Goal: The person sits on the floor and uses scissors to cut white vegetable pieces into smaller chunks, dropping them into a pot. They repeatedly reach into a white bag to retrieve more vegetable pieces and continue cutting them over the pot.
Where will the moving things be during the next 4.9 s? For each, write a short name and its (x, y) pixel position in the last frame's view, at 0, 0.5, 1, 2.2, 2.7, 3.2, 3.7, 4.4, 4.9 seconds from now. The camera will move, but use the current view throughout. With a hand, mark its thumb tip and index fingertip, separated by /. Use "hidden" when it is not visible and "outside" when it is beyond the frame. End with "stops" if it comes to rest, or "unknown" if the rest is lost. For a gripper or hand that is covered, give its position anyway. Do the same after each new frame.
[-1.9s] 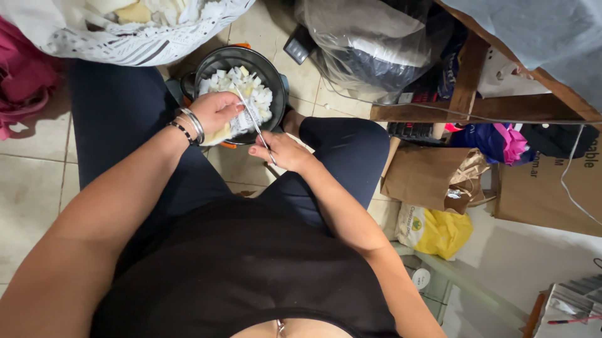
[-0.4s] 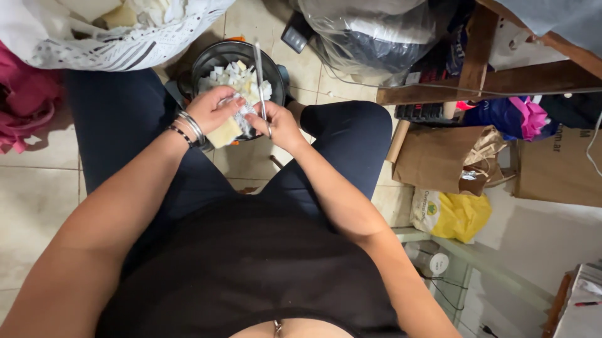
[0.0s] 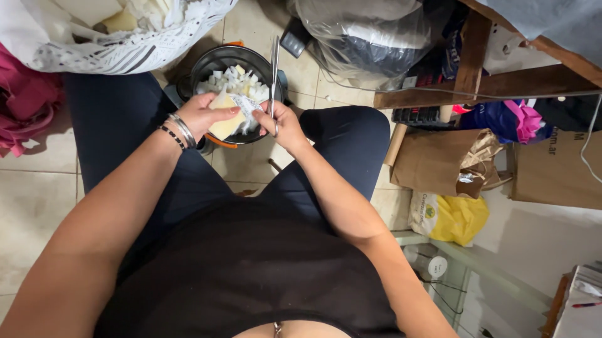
metal scissors: (274, 86) (252, 128) (250, 126) (250, 126) (249, 127) (260, 106) (260, 129) stops
left hand: (239, 110)/(231, 103) (237, 109)/(226, 101) (226, 100)/(219, 96) (237, 112)/(232, 108) (231, 111)/(223, 105) (243, 115)/(239, 94) (244, 114)/(243, 102) (238, 103)/(237, 99) (235, 101)/(236, 97)
right hand: (254, 114)/(255, 113) (244, 151)/(259, 148) (243, 147)/(256, 144) (241, 147)/(253, 148) (241, 148)/(252, 151) (247, 131)/(255, 127) (256, 162)/(275, 153) (254, 158)/(269, 154) (250, 153)/(264, 153)

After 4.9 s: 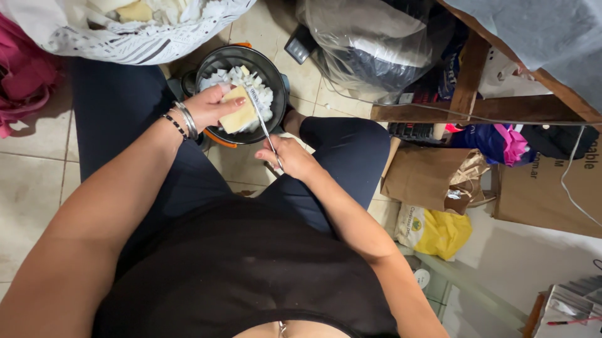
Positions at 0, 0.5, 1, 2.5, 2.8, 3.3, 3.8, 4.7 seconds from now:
left hand: (244, 101)/(245, 97) (245, 105)/(246, 96) (241, 110)/(241, 106) (247, 113)/(247, 104) (245, 118)/(244, 108) (245, 117)/(240, 107) (245, 102)/(234, 89) (242, 110)/(234, 98)

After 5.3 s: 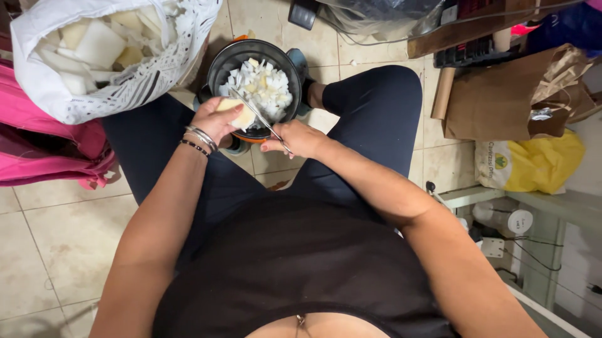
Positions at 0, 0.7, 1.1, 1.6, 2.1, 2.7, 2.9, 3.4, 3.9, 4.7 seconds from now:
pale yellow foam-like piece: (237, 113) (236, 108) (241, 114) (244, 116) (247, 120) (247, 119) (247, 119) (236, 115) (239, 112) (244, 115)
left hand: (244, 107)/(236, 99) (244, 108)/(239, 99) (250, 114)/(248, 106) (253, 115)/(249, 107) (255, 119)/(251, 111) (252, 118)/(246, 110) (250, 115)/(246, 108) (244, 106)/(235, 100) (243, 104)/(233, 92) (250, 109)/(246, 101)

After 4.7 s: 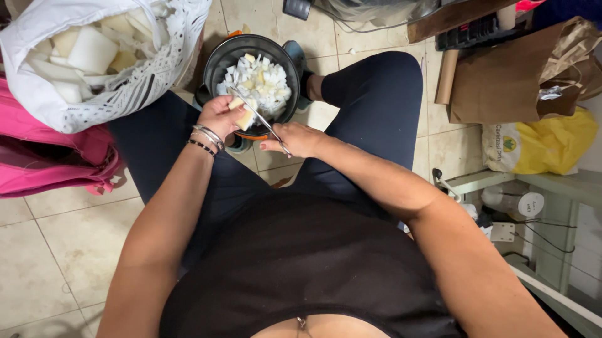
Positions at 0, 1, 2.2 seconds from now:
left hand: (247, 106)/(243, 98) (252, 113)/(249, 104) (244, 109)/(236, 82)

